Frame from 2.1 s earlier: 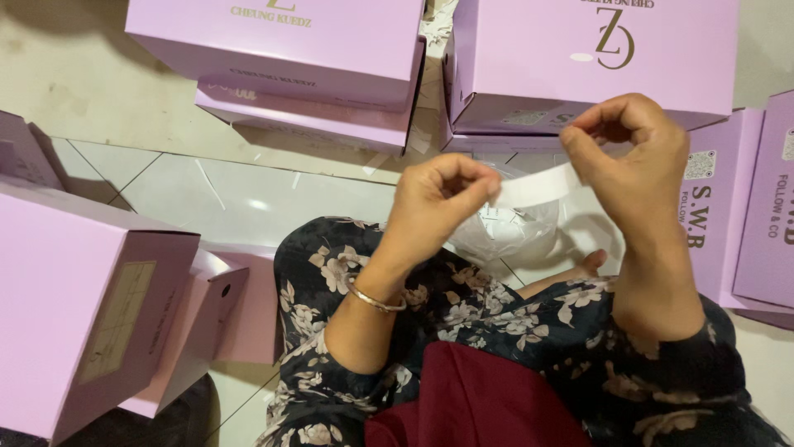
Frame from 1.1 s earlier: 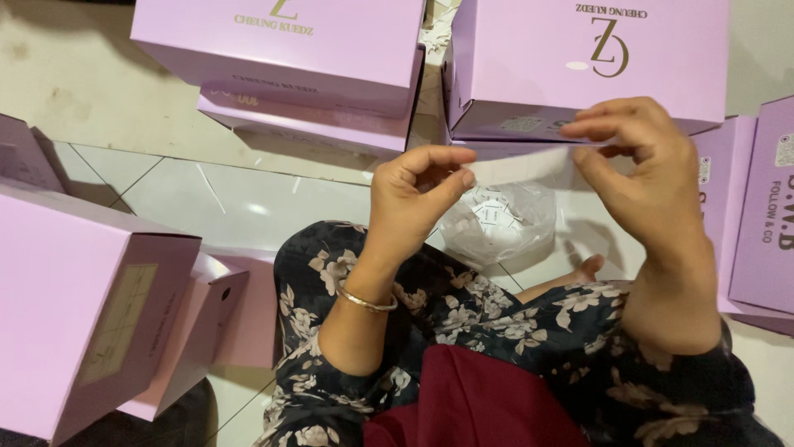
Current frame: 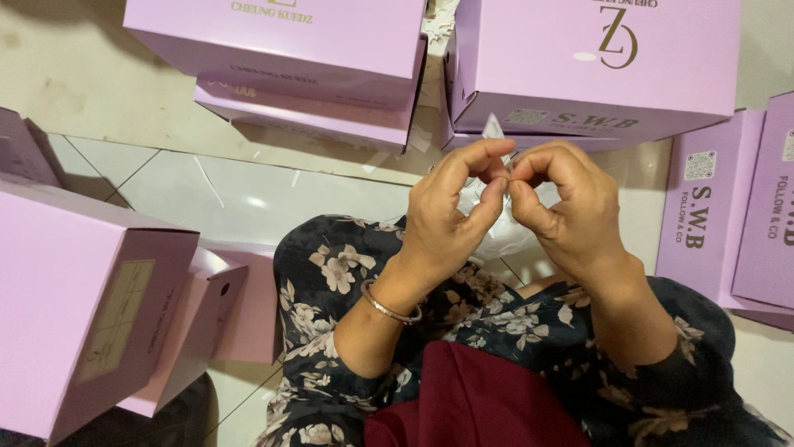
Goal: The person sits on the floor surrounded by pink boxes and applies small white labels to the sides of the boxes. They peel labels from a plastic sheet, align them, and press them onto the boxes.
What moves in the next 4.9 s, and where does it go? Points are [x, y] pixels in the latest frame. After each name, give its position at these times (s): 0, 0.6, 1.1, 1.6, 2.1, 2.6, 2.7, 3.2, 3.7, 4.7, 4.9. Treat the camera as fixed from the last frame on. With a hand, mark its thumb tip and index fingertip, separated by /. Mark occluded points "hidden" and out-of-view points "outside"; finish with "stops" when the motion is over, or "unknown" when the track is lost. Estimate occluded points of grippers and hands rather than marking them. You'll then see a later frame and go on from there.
white label strip: [499, 140] [509, 183] [508, 176] [510, 152] [514, 155] [503, 145] [510, 149] [520, 149] [526, 158] [516, 148] [523, 151]
left hand: [502, 181]/[502, 140] [502, 192]/[500, 158] [503, 192]/[486, 130] [510, 201]/[495, 150] [510, 201]/[495, 162] [504, 199]/[485, 159] [506, 199]/[490, 158] [514, 209]/[503, 174] [516, 208]/[498, 185] [516, 212]/[500, 187] [516, 214]/[503, 199]
right hand: [511, 180]/[519, 176] [509, 186]/[518, 184] [515, 185]/[517, 183] [511, 196]/[520, 195] [517, 197]/[521, 198] [521, 207]/[522, 194] [518, 208]/[521, 196] [524, 205]/[528, 200] [527, 202]/[530, 206] stops

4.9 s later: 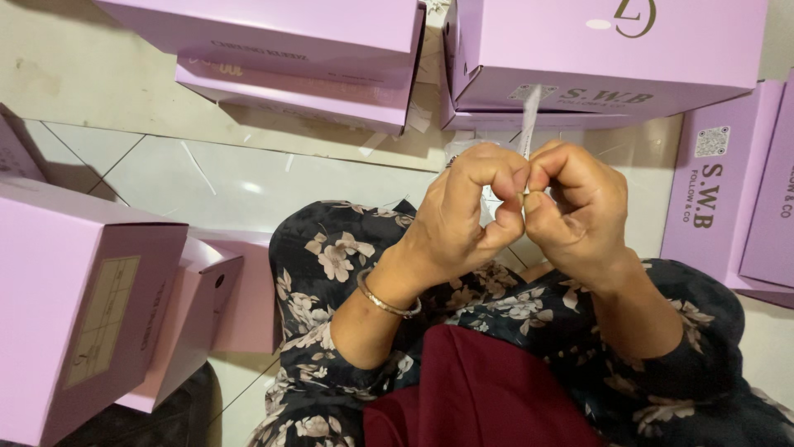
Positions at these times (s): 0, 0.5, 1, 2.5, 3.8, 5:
left hand: [520, 198]/[507, 183] [516, 190]/[491, 175] [514, 194]/[499, 171] [510, 188]/[484, 163] [509, 190]/[492, 183] [495, 171]/[478, 124]
right hand: [528, 190]/[534, 189] [534, 187]/[537, 187] [525, 195]/[530, 184] [532, 187]/[532, 181] [521, 184]/[519, 189] [510, 182]/[510, 163]

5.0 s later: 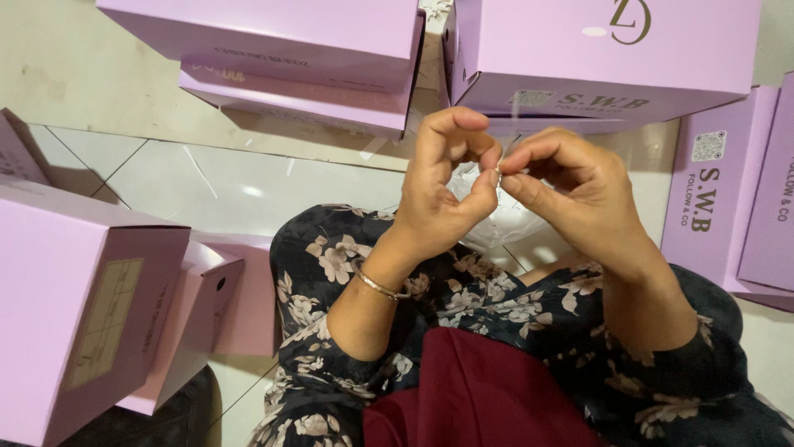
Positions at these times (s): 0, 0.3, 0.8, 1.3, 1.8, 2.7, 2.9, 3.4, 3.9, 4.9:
white label strip: [511, 139] [513, 155] [532, 182] [557, 165] [546, 168] [551, 167] [549, 166] [519, 134] [520, 131] [512, 137]
left hand: [494, 175]/[477, 129] [496, 186]/[481, 150] [486, 193]/[492, 166] [503, 180]/[508, 168] [498, 182]/[491, 177] [503, 184]/[504, 178] [503, 185]/[499, 182] [496, 175]/[487, 171] [500, 176]/[497, 175] [494, 181]/[491, 179]
right hand: [508, 186]/[509, 167] [513, 193]/[519, 156] [519, 195]/[515, 187] [541, 178]/[541, 160] [524, 181]/[527, 166] [531, 176]/[532, 164] [528, 177]/[529, 163] [524, 169]/[542, 157] [518, 184]/[528, 174] [511, 190]/[516, 182]

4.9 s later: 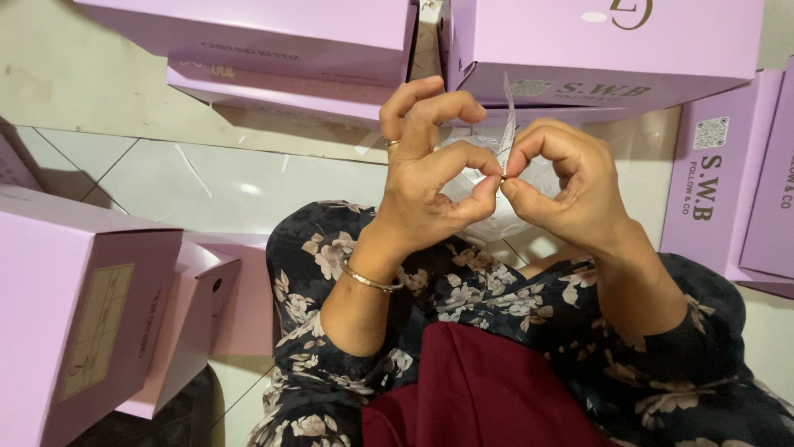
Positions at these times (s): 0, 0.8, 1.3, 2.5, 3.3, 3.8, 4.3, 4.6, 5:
white label strip: [510, 128] [508, 126] [490, 140] [505, 129] [511, 135] [513, 131] [508, 124] [510, 124] [505, 131]
left hand: [492, 173]/[489, 172] [506, 189]/[505, 181] [497, 177]/[494, 170] [503, 189]/[495, 180] [497, 180]/[492, 170] [504, 187]/[501, 175] [507, 188]/[505, 179] [512, 188]/[506, 175] [507, 177]/[505, 166]
right hand: [509, 183]/[515, 174] [520, 188]/[519, 183] [514, 183]/[516, 165] [510, 192]/[511, 186] [513, 180]/[519, 172] [518, 186]/[521, 180] [520, 187]/[525, 185] [523, 185]/[526, 185] [530, 171]/[533, 168]

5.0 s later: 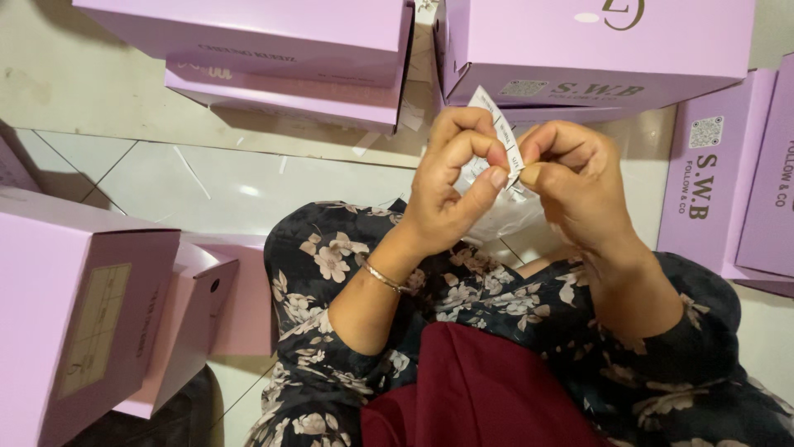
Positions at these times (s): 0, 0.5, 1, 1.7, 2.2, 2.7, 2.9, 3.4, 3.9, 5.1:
white label strip: [501, 132] [512, 125] [513, 128] [508, 159] [510, 162] [507, 161] [510, 161] [511, 154] [512, 159] [496, 151]
left hand: [503, 177]/[501, 166] [493, 175]/[491, 165] [503, 187]/[500, 178] [490, 158]/[494, 146] [492, 154]/[497, 149] [493, 154]/[491, 150] [494, 157]/[490, 152] [496, 154]/[498, 132] [484, 145]/[490, 123] [465, 135]/[469, 116]
right hand: [527, 172]/[529, 168] [512, 176]/[514, 172] [524, 167]/[524, 168] [521, 168]/[533, 160] [524, 164]/[534, 161] [521, 166]/[529, 162] [517, 166]/[526, 163] [520, 150]/[518, 136] [551, 123]/[541, 91] [547, 144]/[539, 131]

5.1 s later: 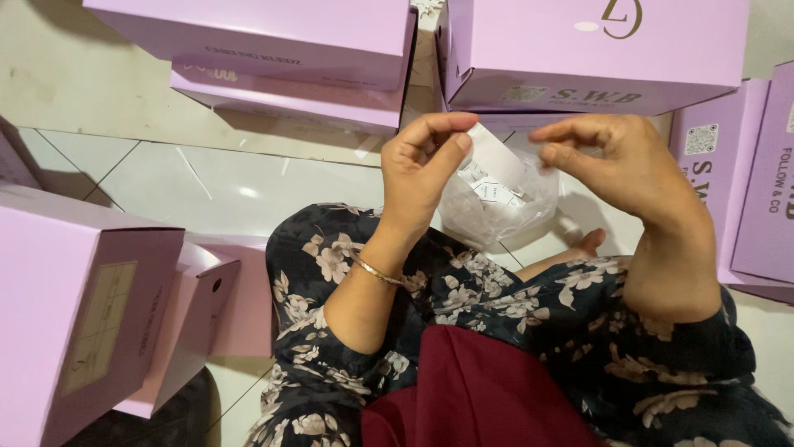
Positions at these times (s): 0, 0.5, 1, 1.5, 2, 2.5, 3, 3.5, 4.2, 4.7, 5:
white label strip: [496, 155] [504, 147] [535, 167] [513, 171] [510, 177] [521, 181] [520, 179] [510, 170] [515, 138] [481, 132] [487, 136]
left hand: [465, 139]/[470, 120] [481, 151]/[485, 141] [462, 143]/[457, 164] [500, 167]/[498, 168] [487, 173]/[493, 174] [466, 171]/[473, 183] [471, 144]/[473, 176] [499, 173]/[497, 177] [494, 164]/[488, 162] [498, 169]/[490, 163] [499, 177]/[492, 170]
right hand: [546, 149]/[538, 137] [523, 155]/[516, 150] [551, 162]/[539, 156] [515, 178]/[516, 161] [516, 183]/[515, 166] [530, 173]/[525, 162] [526, 173]/[521, 162] [514, 178]/[515, 162] [508, 164]/[518, 160] [512, 166]/[517, 160] [512, 172]/[521, 167]

